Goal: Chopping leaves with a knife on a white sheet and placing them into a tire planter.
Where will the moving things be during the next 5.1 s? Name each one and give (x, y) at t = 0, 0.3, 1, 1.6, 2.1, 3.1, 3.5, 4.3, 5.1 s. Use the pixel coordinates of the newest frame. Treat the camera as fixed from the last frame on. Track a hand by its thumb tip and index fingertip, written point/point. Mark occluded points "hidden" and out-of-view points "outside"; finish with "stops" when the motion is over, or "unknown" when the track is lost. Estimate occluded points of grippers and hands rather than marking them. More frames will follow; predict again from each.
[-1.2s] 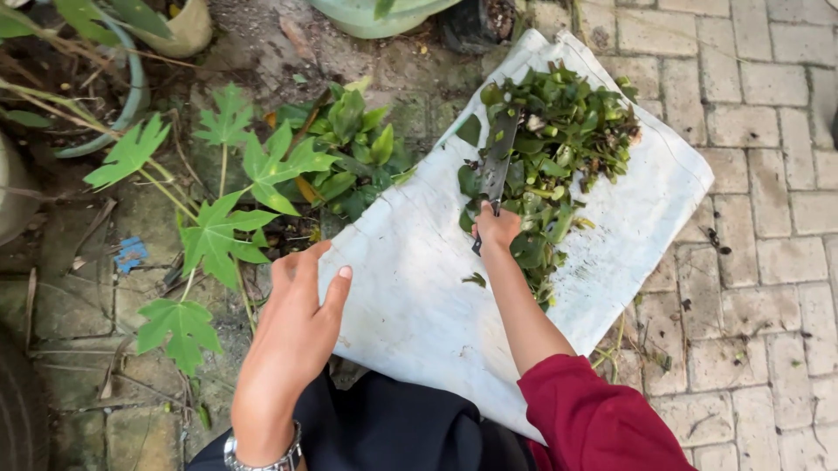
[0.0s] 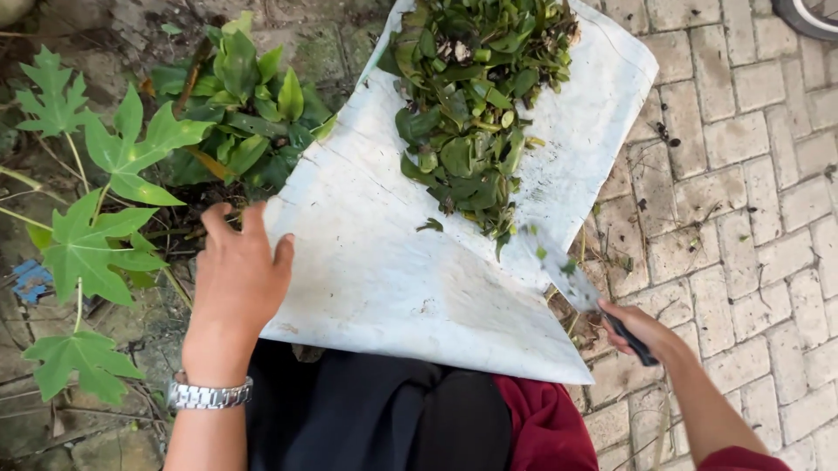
black-handled knife: (583, 292) (559, 290) (479, 233) (490, 242) (477, 243) (497, 266) (461, 238) (483, 247) (449, 213)
pile of chopped green leaves: (478, 98) (478, 98) (467, 96) (460, 99) (455, 103) (447, 114) (448, 106) (452, 112) (455, 106)
left hand: (286, 237)/(253, 201) (293, 242)/(259, 209) (288, 249)/(254, 218) (289, 247)/(256, 218) (291, 252)/(257, 225) (289, 253)/(254, 229) (289, 254)/(253, 230) (291, 257)/(255, 234) (292, 257)/(258, 240)
right hand: (603, 301)/(614, 332) (572, 296)/(587, 323) (474, 215)/(473, 234) (479, 217)/(483, 244) (461, 219)/(470, 243) (481, 249)/(493, 275) (451, 213)/(456, 242) (473, 226)/(478, 255) (452, 212)/(455, 241)

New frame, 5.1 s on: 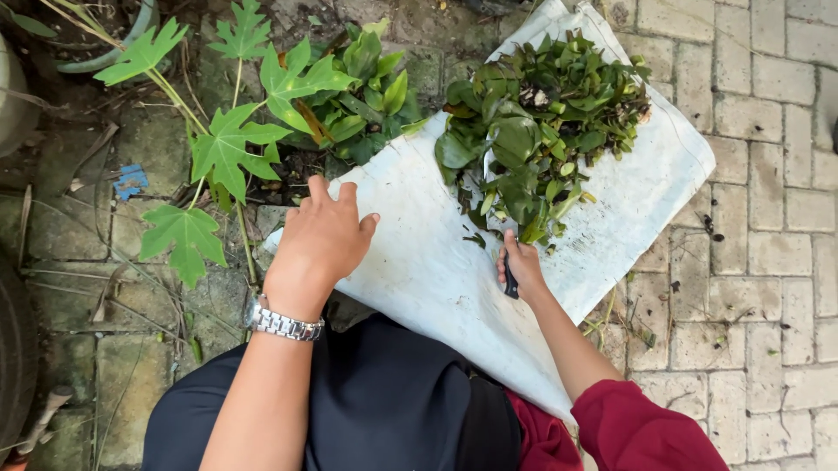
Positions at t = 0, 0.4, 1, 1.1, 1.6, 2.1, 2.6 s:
black-handled knife: (504, 229) (520, 263) (590, 166) (599, 143) (529, 174) (567, 160) (581, 200)
right hand: (508, 228)/(503, 256) (525, 246)/(520, 270) (587, 224)/(587, 238) (587, 214)/(581, 225) (524, 222)/(530, 232) (544, 220)/(545, 222) (570, 242)/(557, 261)

